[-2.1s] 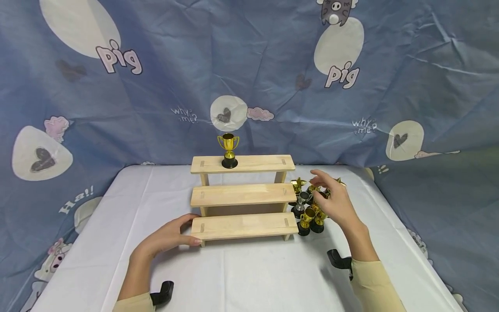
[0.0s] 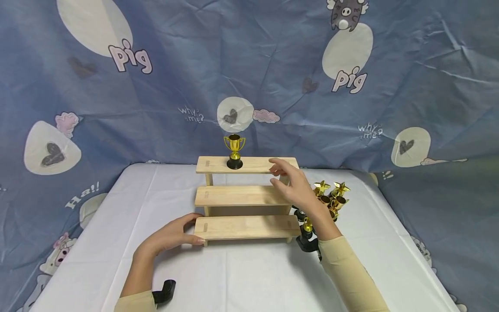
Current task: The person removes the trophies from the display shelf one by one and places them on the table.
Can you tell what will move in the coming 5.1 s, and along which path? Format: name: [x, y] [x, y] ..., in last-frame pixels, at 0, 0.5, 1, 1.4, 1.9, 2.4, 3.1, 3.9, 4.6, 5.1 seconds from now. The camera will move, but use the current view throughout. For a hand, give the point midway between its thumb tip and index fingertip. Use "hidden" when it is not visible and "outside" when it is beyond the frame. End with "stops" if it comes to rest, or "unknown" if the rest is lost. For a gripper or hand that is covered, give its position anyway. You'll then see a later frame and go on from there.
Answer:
right hand: [265, 169] [263, 160] [257, 154] [251, 153] [242, 149] [234, 146] [231, 144] [230, 142] [236, 141] [240, 145]

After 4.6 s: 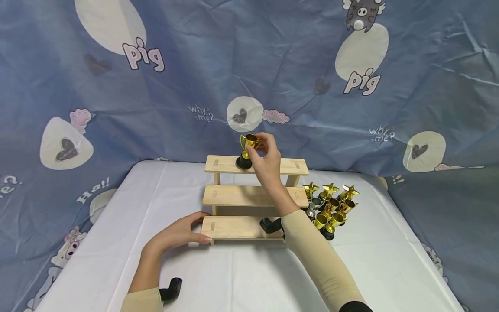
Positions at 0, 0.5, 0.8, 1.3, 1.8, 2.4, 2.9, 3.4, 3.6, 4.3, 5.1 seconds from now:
small gold trophy cup with black base: [247, 151] [252, 153] [254, 157] [260, 161] [266, 164] [274, 168] [282, 172] [285, 175] [287, 176] [301, 180] [313, 187]
right hand: [246, 141] [250, 145] [252, 148] [258, 153] [264, 156] [273, 160] [280, 163] [284, 166] [287, 168] [300, 171] [313, 179]

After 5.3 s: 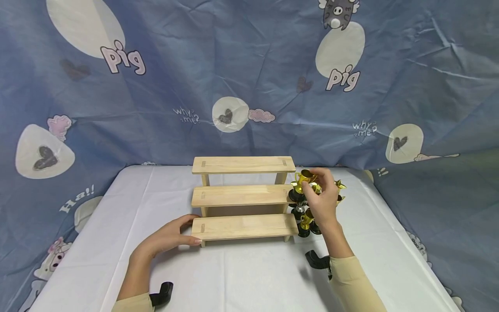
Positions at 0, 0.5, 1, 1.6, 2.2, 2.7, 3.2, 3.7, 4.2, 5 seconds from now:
small gold trophy cup with black base: [301, 185] [304, 188] [312, 189] [322, 191] [330, 193] [336, 194] [345, 195] [351, 199] [353, 204] [343, 216]
right hand: [302, 177] [304, 180] [312, 181] [323, 183] [330, 185] [339, 186] [347, 187] [354, 190] [354, 196] [343, 210]

